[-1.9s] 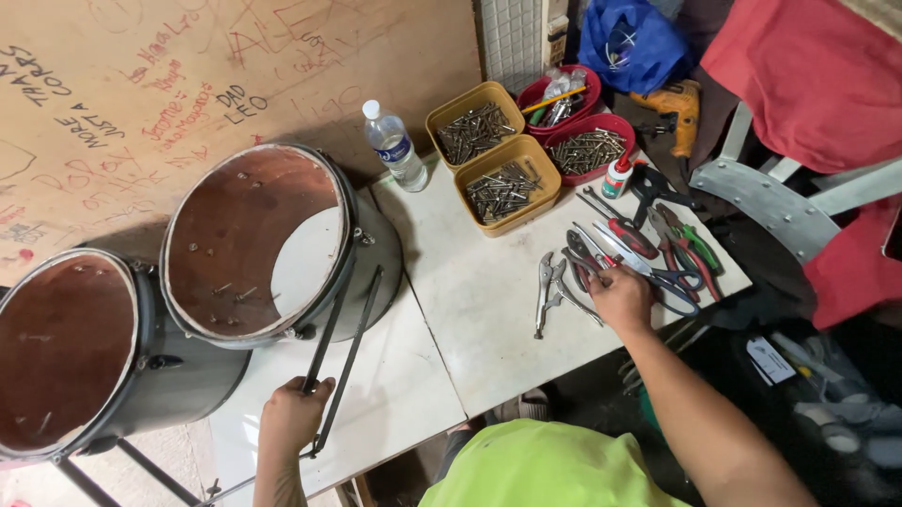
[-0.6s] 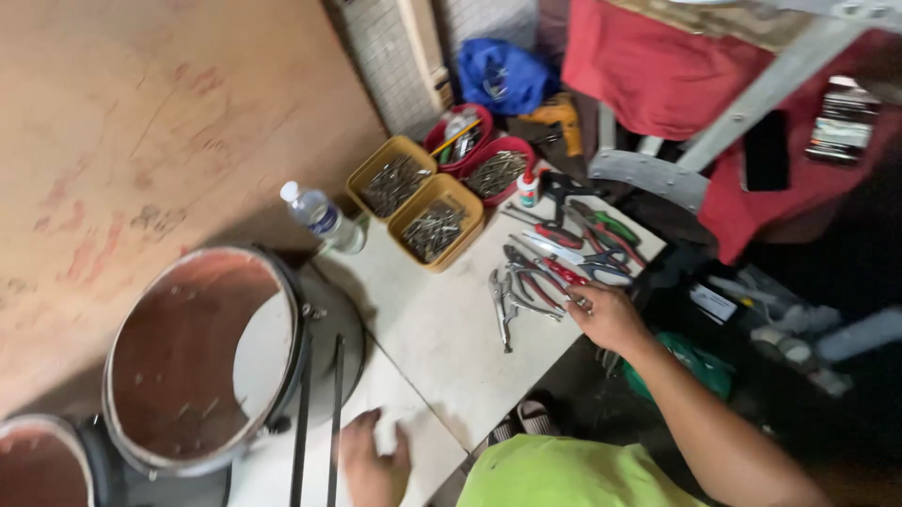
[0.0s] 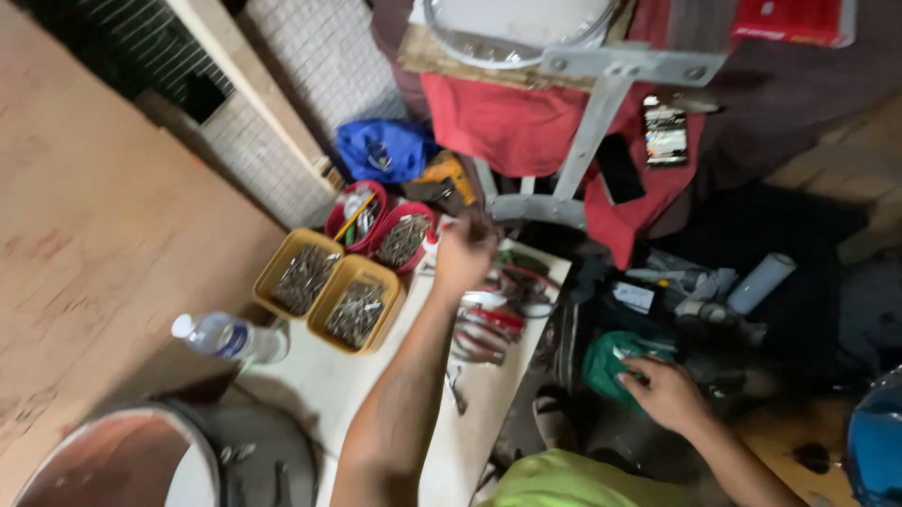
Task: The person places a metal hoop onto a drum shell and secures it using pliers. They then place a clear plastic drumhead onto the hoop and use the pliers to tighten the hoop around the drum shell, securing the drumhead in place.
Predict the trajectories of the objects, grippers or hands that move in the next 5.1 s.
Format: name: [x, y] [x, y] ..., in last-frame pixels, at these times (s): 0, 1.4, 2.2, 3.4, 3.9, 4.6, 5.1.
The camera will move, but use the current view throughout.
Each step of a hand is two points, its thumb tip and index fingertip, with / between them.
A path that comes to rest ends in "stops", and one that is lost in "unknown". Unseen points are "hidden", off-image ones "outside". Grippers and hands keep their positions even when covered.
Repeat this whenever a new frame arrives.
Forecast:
clear plastic drumhead with metal rim: [514, 20] [364, 121] [409, 427] [413, 376] [415, 386] [419, 396] [405, 350]
left hand: [491, 236]/[489, 234] [350, 202]/[350, 202] [339, 501]/[342, 488] [309, 407]/[297, 408] [299, 411]/[301, 411] [294, 410]/[307, 414] [325, 400]/[272, 395]
right hand: [621, 375]/[622, 362] [621, 367]/[621, 355] [511, 341]/[515, 327] [517, 295]/[517, 292] [517, 286]/[523, 278] [517, 297]/[524, 286] [513, 288]/[518, 281]

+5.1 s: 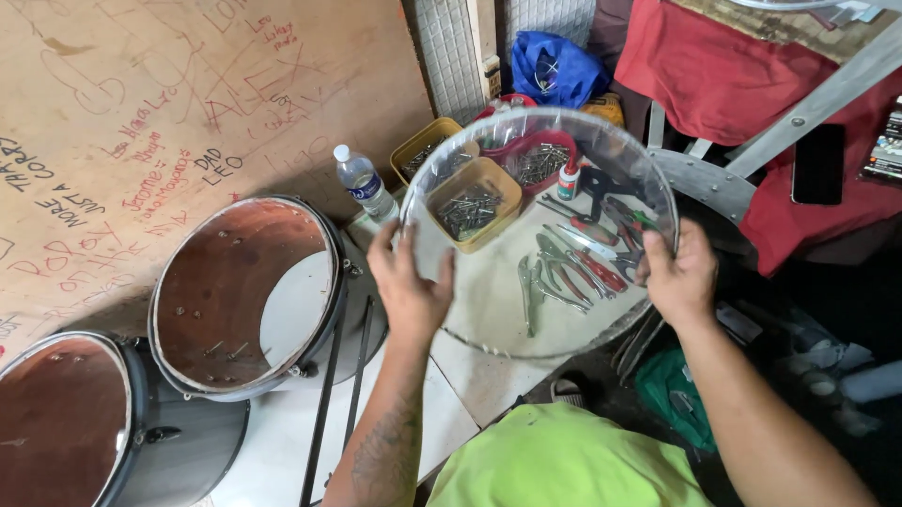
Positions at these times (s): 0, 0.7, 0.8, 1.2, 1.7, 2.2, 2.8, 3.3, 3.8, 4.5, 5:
clear plastic drumhead with metal rim: [538, 232] [563, 235] [560, 254] [545, 285] [532, 300] [501, 316] [506, 303] [503, 299] [527, 289] [508, 290] [518, 286]
left hand: [447, 248]/[414, 220] [564, 348]/[558, 350] [569, 362]/[568, 356] [517, 363]/[497, 366] [481, 348]/[466, 349] [455, 359]/[472, 355] [443, 338]/[437, 345] [504, 386]/[506, 328] [464, 373]/[497, 349] [503, 367]/[493, 314] [453, 363]/[478, 344]
right hand: [652, 231]/[659, 228] [674, 256]/[720, 220] [664, 284]/[689, 232] [615, 355]/[613, 314] [568, 335]/[581, 315] [586, 353]/[564, 289] [568, 336]/[572, 303] [537, 357]/[544, 353] [612, 356]/[591, 311] [562, 344]/[574, 338] [619, 334]/[596, 301]

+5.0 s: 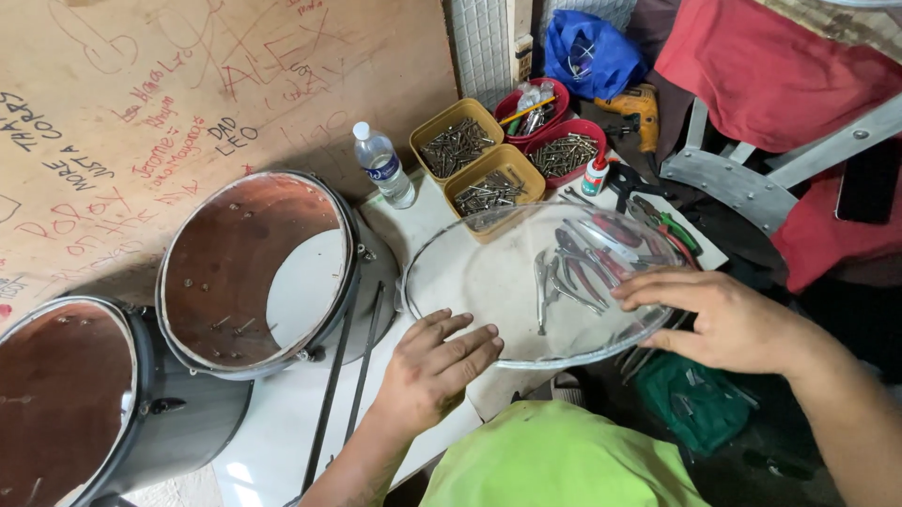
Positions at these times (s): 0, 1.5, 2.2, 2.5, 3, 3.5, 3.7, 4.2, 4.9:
clear plastic drumhead with metal rim: [543, 284] [462, 247] [360, 285] [351, 288] [343, 294] [347, 292] [340, 293] [332, 313] [340, 310]
left hand: [471, 362]/[498, 344] [456, 392]/[480, 359] [393, 406]/[385, 388] [400, 396]/[417, 347] [356, 415]/[384, 380] [354, 404]/[372, 384] [355, 402]/[367, 383] [407, 385]/[401, 363] [427, 394]/[401, 357]
right hand: [642, 342]/[621, 305] [525, 356]/[520, 350] [456, 336]/[448, 332] [436, 353]/[430, 346] [462, 310]/[443, 293] [455, 318]/[459, 319] [439, 315]/[440, 321] [424, 364]/[420, 361] [429, 355]/[423, 352]

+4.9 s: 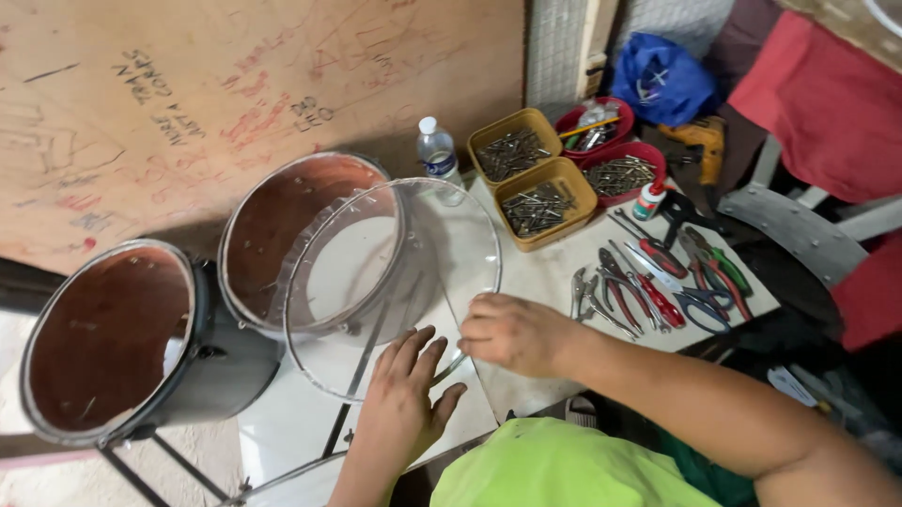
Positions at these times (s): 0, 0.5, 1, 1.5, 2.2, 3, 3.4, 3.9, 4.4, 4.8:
clear plastic drumhead with metal rim: [392, 289] [402, 276] [391, 284] [389, 282] [401, 271] [393, 286] [386, 287] [385, 293] [390, 295] [391, 286]
left hand: [462, 383]/[442, 343] [433, 370]/[450, 337] [455, 368]/[446, 330] [441, 364]/[443, 331] [413, 375]/[440, 344] [413, 396]/[409, 365] [434, 372]/[433, 362] [425, 374]/[424, 377] [418, 389]/[416, 394] [399, 385]/[395, 394]
right hand: [468, 346]/[463, 342] [465, 350]/[445, 319] [460, 344]/[461, 347] [452, 342]/[453, 343] [458, 334]/[463, 333] [491, 333]/[479, 320] [459, 343]/[468, 348] [456, 349]/[450, 340] [490, 308]/[479, 297] [479, 300]/[479, 305]

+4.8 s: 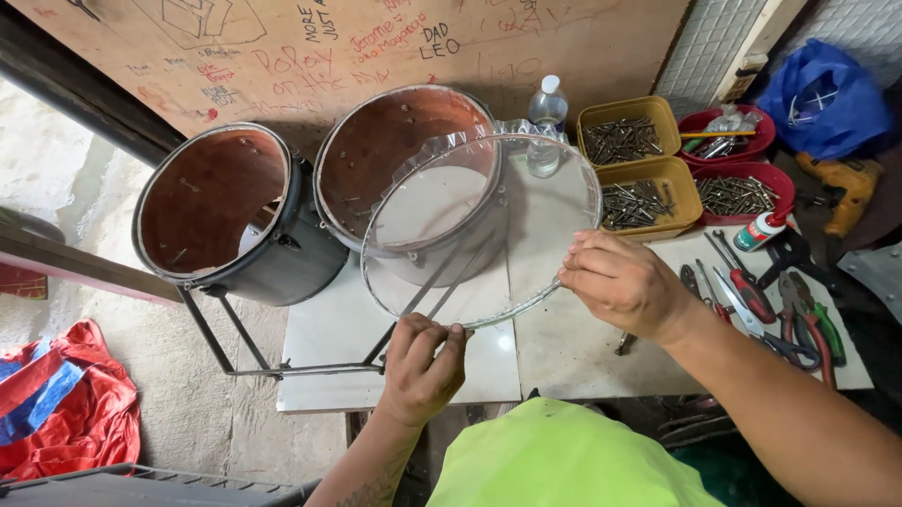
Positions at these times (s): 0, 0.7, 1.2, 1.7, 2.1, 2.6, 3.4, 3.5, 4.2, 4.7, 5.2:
clear plastic drumhead with metal rim: [481, 232] [336, 109] [353, 206] [324, 135] [493, 223] [482, 230] [476, 216] [473, 216] [457, 228] [459, 211] [430, 182]
left hand: [461, 326]/[455, 333] [248, 223]/[243, 225] [300, 276]/[301, 279] [338, 262]/[313, 244] [453, 298]/[453, 305] [448, 349]/[436, 312] [465, 310]/[469, 307] [455, 303]/[462, 305] [421, 322]/[425, 323] [432, 309]/[434, 305] [401, 283]/[390, 260]
right hand: [560, 273]/[559, 278] [541, 177]/[549, 145] [585, 220]/[583, 204] [571, 235]/[568, 222] [602, 257]/[604, 216] [570, 293]/[559, 273] [547, 274]/[549, 282] [547, 267]/[546, 277] [545, 266]/[533, 262] [554, 279]/[558, 255] [763, 355]/[770, 331]

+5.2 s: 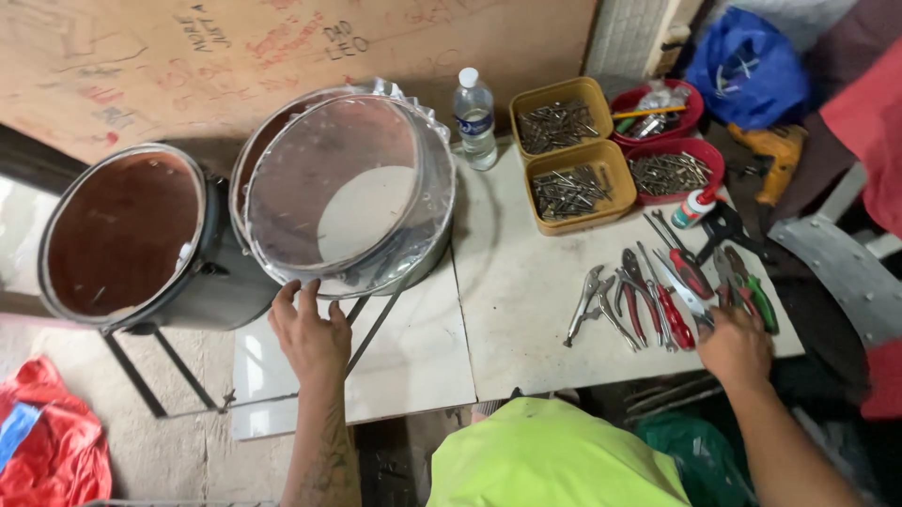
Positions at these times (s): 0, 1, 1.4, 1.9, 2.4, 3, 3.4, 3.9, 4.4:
clear plastic drumhead with metal rim: [350, 194] [348, 196] [348, 196] [358, 195] [375, 213] [370, 198] [361, 196] [321, 186] [328, 183]
scissors with dark blue handles: [700, 310] [517, 316] [265, 341] [104, 365] [111, 360] [155, 339] [169, 327] [185, 331] [217, 310]
left hand: [330, 304]/[315, 282] [488, 371]/[484, 341] [308, 360]/[299, 346] [224, 367]/[215, 350] [224, 346]/[219, 353] [254, 346]/[244, 341] [260, 348]/[247, 343] [225, 367]/[217, 346] [238, 336]/[234, 328]
right hand: [705, 329]/[711, 305] [543, 322]/[544, 305] [317, 350]/[326, 345] [366, 281]/[366, 292] [445, 259]/[443, 263] [428, 257]/[445, 242] [435, 206]/[446, 186] [379, 273]/[370, 247] [371, 276]/[366, 262]

